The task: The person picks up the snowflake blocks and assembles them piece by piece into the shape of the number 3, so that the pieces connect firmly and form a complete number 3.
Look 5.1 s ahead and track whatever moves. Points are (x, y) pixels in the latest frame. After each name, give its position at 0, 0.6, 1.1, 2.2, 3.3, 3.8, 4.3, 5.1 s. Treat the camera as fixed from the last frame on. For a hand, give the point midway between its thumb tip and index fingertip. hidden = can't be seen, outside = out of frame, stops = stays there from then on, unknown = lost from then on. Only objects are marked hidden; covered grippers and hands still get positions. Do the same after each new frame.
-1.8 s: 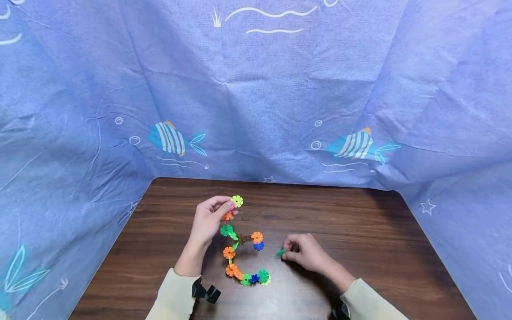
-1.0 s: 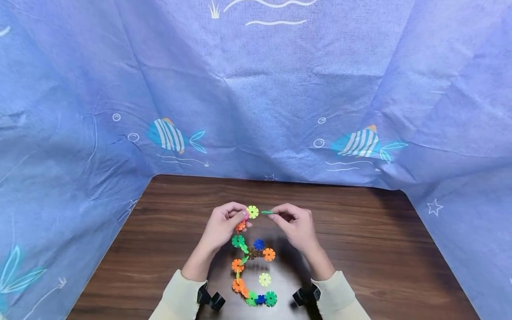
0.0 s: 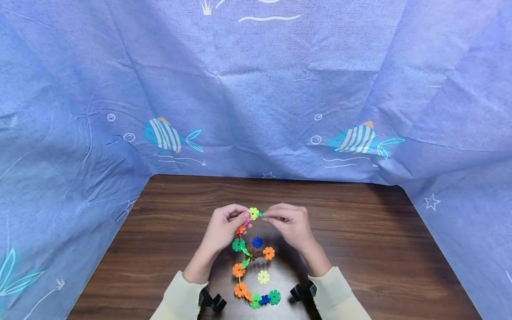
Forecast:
multicolored snowflake block assembly: (248, 257) (247, 259) (246, 258) (224, 248) (233, 252) (241, 255) (245, 258) (237, 256)
green snowflake block: (261, 215) (261, 216) (261, 216) (239, 208) (250, 210) (254, 212) (255, 215) (238, 213)
blue snowflake block: (257, 242) (257, 242) (257, 242) (256, 244) (260, 211) (262, 212) (264, 215) (245, 211)
left hand: (250, 215) (250, 216) (249, 216) (227, 207) (236, 209) (242, 213) stops
right hand: (264, 218) (264, 220) (262, 220) (257, 245) (263, 212) (263, 212) (265, 213) (249, 208)

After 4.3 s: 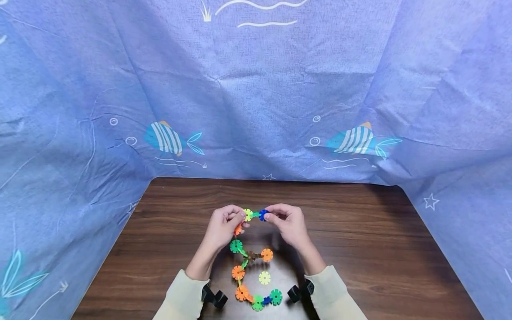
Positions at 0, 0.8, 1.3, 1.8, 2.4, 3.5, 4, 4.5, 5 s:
multicolored snowflake block assembly: (246, 258) (238, 256) (223, 254) (221, 253) (228, 250) (238, 254) (240, 254) (237, 254) (223, 252)
green snowflake block: (255, 215) (238, 213) (223, 209) (224, 209) (226, 206) (240, 210) (240, 212) (240, 213) (226, 210)
blue snowflake block: (264, 215) (246, 211) (232, 207) (232, 209) (235, 205) (248, 209) (248, 209) (248, 211) (235, 209)
brown snowflake block: hidden hidden (242, 215) (243, 216) (245, 206) (254, 216) (254, 216) (253, 218) (242, 216)
left hand: (246, 217) (244, 214) (227, 210) (228, 210) (231, 206) (245, 209) (245, 209) (245, 212) (231, 210)
right hand: (265, 214) (250, 208) (245, 213) (245, 216) (248, 207) (256, 218) (256, 219) (255, 221) (270, 235)

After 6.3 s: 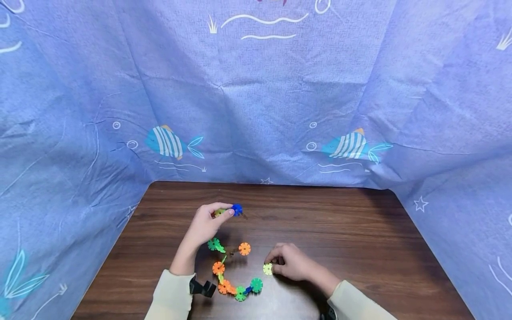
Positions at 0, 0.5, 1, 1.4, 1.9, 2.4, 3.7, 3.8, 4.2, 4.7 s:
multicolored snowflake block assembly: (225, 253) (227, 253) (233, 251) (235, 252) (241, 257) (244, 244) (268, 232) (269, 232) (277, 225) (282, 221)
blue snowflake block: (237, 210) (238, 210) (242, 209) (245, 209) (251, 213) (259, 205) (269, 197) (268, 197) (268, 191) (267, 184)
brown snowflake block: (244, 216) (246, 216) (250, 215) (253, 215) (257, 217) (265, 210) (274, 202) (273, 201) (268, 196) (262, 191)
light yellow snowflake block: (268, 268) (270, 254) (262, 221) (262, 220) (264, 222) (270, 216) (276, 208) (275, 206) (268, 203) (261, 199)
left hand: (233, 211) (235, 207) (239, 207) (241, 208) (248, 213) (236, 209) (261, 209) (262, 208) (257, 207) (265, 220)
right hand: (268, 271) (269, 256) (262, 223) (262, 223) (263, 223) (271, 219) (262, 227) (261, 227) (275, 214) (289, 211)

